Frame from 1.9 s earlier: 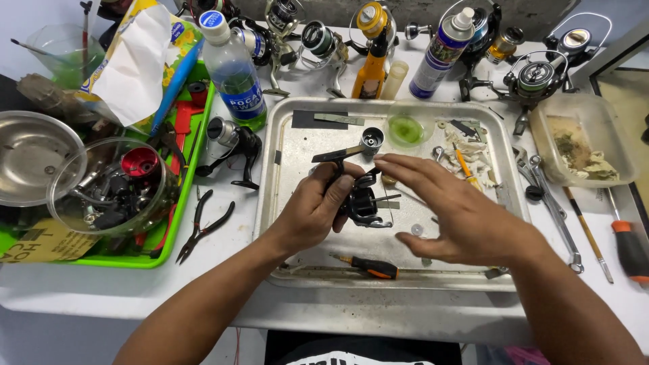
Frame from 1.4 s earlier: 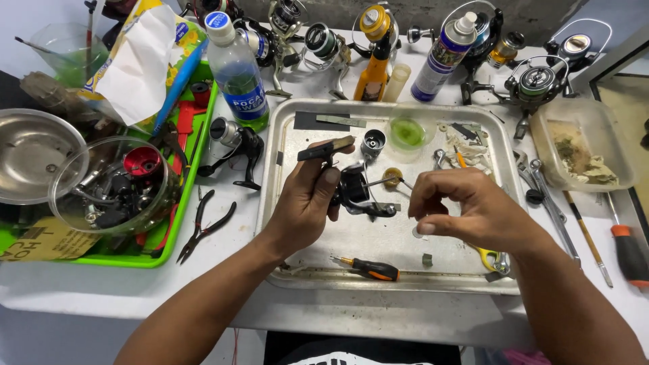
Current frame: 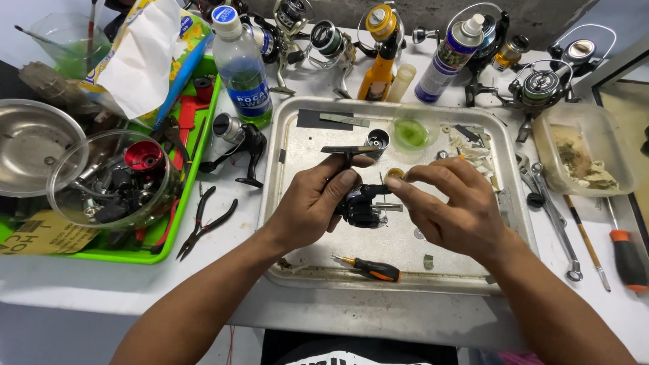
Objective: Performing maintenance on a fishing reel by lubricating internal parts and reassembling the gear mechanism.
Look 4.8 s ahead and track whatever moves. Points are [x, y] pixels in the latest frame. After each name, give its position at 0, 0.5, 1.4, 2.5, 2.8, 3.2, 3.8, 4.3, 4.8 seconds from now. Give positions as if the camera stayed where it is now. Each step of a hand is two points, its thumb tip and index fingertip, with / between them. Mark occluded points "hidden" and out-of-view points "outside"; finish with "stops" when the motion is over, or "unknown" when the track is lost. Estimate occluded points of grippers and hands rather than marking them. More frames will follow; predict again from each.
black spinning reel body: [357, 201] [342, 186] [352, 193] [351, 192] [353, 198] [351, 198] [354, 200] [346, 192] [335, 146]
left hand: [348, 171]/[368, 176] [329, 158]/[348, 137] [346, 172]/[354, 159] [342, 167]/[353, 161] [348, 167]/[361, 161] [344, 159]/[357, 172] [347, 167]/[361, 174] [333, 160]/[354, 149] [317, 153]/[325, 163]
right hand: [409, 189]/[388, 183] [443, 287]/[435, 293] [394, 213]/[393, 195] [404, 223]/[394, 221] [405, 202]/[386, 185] [382, 219]/[396, 213] [406, 189]/[378, 175] [398, 234]/[408, 245] [521, 119]/[512, 135]

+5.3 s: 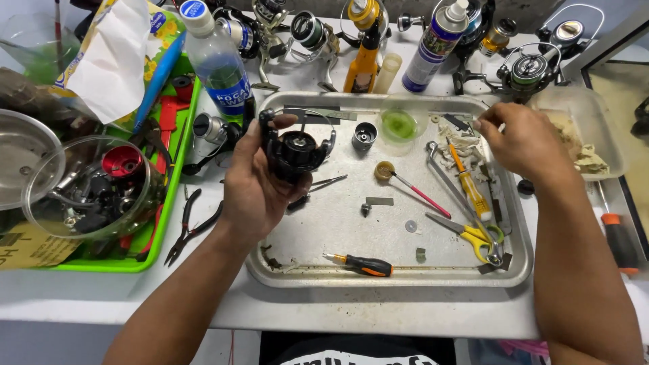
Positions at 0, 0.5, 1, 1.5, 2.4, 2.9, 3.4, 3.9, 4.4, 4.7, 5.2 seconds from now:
black spinning reel body: [291, 152] [294, 148] [295, 138] [283, 139] [322, 167] [336, 179] [339, 181] [340, 180] [340, 179] [339, 185] [338, 187]
reel crank handle with black knob: [298, 202] [298, 202] [298, 202] [325, 202] [382, 202] [372, 196] [372, 202] [375, 203] [379, 204] [379, 211] [379, 211]
left hand: [254, 125]/[293, 123] [286, 145]/[298, 142] [276, 137]/[291, 114] [293, 159]/[279, 110] [330, 206]/[321, 143] [346, 214]/[357, 172] [341, 218]/[340, 163] [342, 219]/[343, 164] [346, 215]/[342, 166] [347, 223]/[344, 175] [345, 222]/[342, 178]
right hand: [473, 124]/[480, 129] [468, 146]/[470, 155] [362, 168]/[370, 167] [294, 170]/[307, 180] [378, 187]/[387, 211] [371, 189]/[378, 212] [369, 198]/[378, 210] [368, 227]/[369, 199] [374, 226]/[364, 193] [378, 228]/[371, 201] [372, 214]/[377, 204]

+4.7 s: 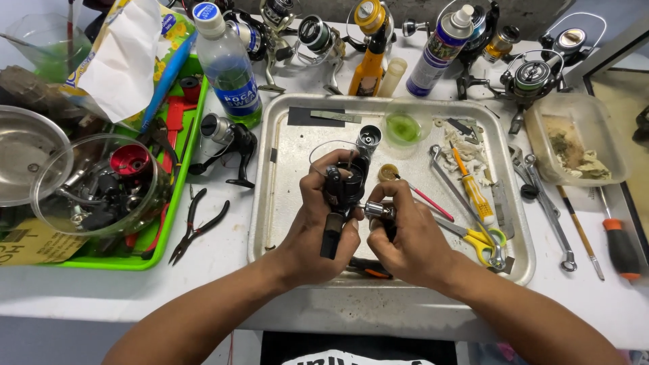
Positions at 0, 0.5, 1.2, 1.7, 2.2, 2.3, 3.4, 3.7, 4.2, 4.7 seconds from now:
black spinning reel body: [344, 186] [343, 188] [352, 196] [333, 184] [357, 179] [358, 179] [353, 183] [337, 167] [335, 159] [341, 164]
reel crank handle with black knob: [382, 212] [382, 212] [374, 215] [361, 199] [382, 183] [382, 183] hidden hidden hidden hidden
small handle screw cap: [368, 212] [368, 212] [368, 212] [368, 212] [368, 212] [368, 212] [368, 212] [368, 212] [365, 217] [382, 253]
left hand: [350, 223]/[348, 176] [349, 223]/[346, 178] [355, 231]/[357, 192] [341, 214]/[332, 174] [341, 193]/[351, 144] [345, 194]/[348, 145] [359, 207]/[353, 156] [335, 192]/[317, 144] [338, 182]/[322, 142] [346, 191]/[324, 151]
right hand: [380, 229]/[374, 203] [374, 215]/[380, 206] [363, 221]/[372, 205] [369, 206]/[360, 203] [393, 186]/[381, 183] [395, 185]/[381, 183] [397, 169]/[369, 179] [381, 209]/[372, 199] [367, 220]/[364, 213] [380, 265]/[374, 245]

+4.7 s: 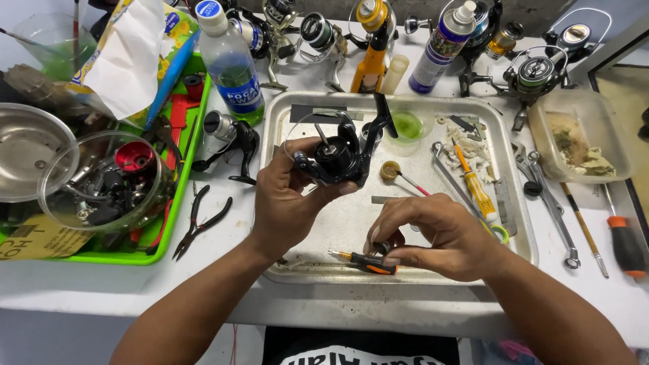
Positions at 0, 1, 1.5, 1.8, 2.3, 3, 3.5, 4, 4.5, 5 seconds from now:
black spinning reel body: [342, 159] [356, 172] [360, 177] [364, 177] [364, 179] [383, 192] [377, 190] [370, 187] [364, 186] [363, 181]
reel crank handle with black knob: hidden hidden hidden hidden hidden [326, 165] [311, 147] stops
small handle screw cap: [381, 247] [383, 197] [381, 200] [384, 198] hidden hidden hidden hidden hidden [382, 199]
left hand: [346, 187]/[324, 146] [362, 200]/[342, 158] [365, 202]/[349, 160] [367, 203]/[355, 158] [359, 198]/[353, 161] [359, 196]/[376, 179] [365, 200]/[364, 169] [370, 209]/[357, 168] [367, 211]/[351, 166] [360, 205]/[349, 163]
right hand: [380, 259]/[373, 240] [380, 202]/[386, 188] [377, 201]/[384, 189] [378, 199]/[387, 188] [370, 193]/[381, 178] [380, 198]/[393, 181] [385, 200]/[393, 187] [375, 207]/[389, 187] [373, 211]/[387, 190] [378, 209]/[388, 194]

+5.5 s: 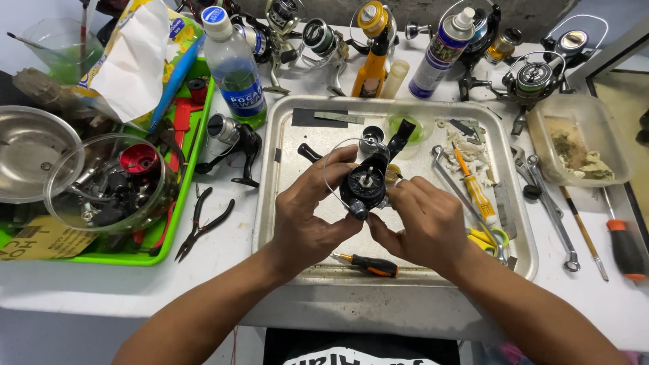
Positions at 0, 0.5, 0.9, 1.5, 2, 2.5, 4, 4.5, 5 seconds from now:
left hand: [366, 206]/[352, 169] [370, 208]/[354, 170] [375, 213]/[357, 173] [366, 206]/[355, 168] [370, 204]/[350, 166] [364, 196]/[353, 163] [363, 191]/[351, 160] [366, 192]/[353, 160] [369, 196]/[360, 164]
right hand: [369, 213]/[388, 201] [375, 215]/[388, 201] [371, 235]/[378, 230] [368, 225]/[380, 202] [353, 247]/[379, 248] [371, 216]/[382, 201] [351, 242]/[358, 232] [368, 215]/[377, 201] [377, 199]/[379, 187]

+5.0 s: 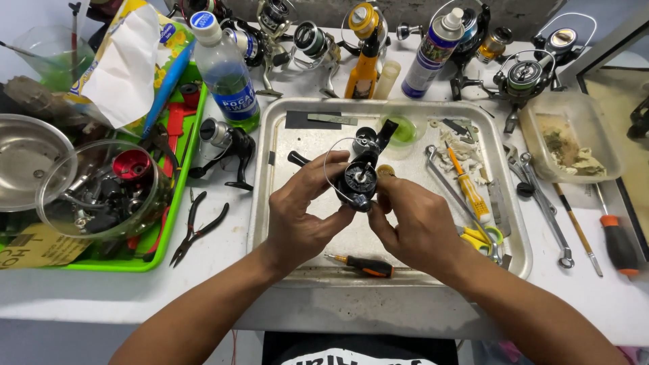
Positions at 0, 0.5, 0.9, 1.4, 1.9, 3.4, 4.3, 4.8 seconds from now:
black spinning reel body: [360, 177] [363, 182] [366, 182] [363, 180] [363, 180] [360, 178] [314, 179] [322, 184]
reel crank handle with black knob: [303, 161] [305, 168] [303, 173] [298, 175] hidden hidden [349, 213] [364, 201]
left hand: [361, 197]/[350, 166] [365, 205]/[353, 168] [366, 207]/[354, 169] [362, 204]/[350, 170] [362, 206]/[348, 172] [360, 201]/[346, 173] [294, 172]/[337, 149] [277, 155]/[356, 155]
right hand: [370, 201]/[371, 189] [371, 202]/[380, 202] [372, 210]/[382, 212] [370, 203]/[378, 204] [372, 204]/[377, 213] [371, 200]/[372, 205] [371, 232]/[362, 193] [366, 200]/[364, 204]

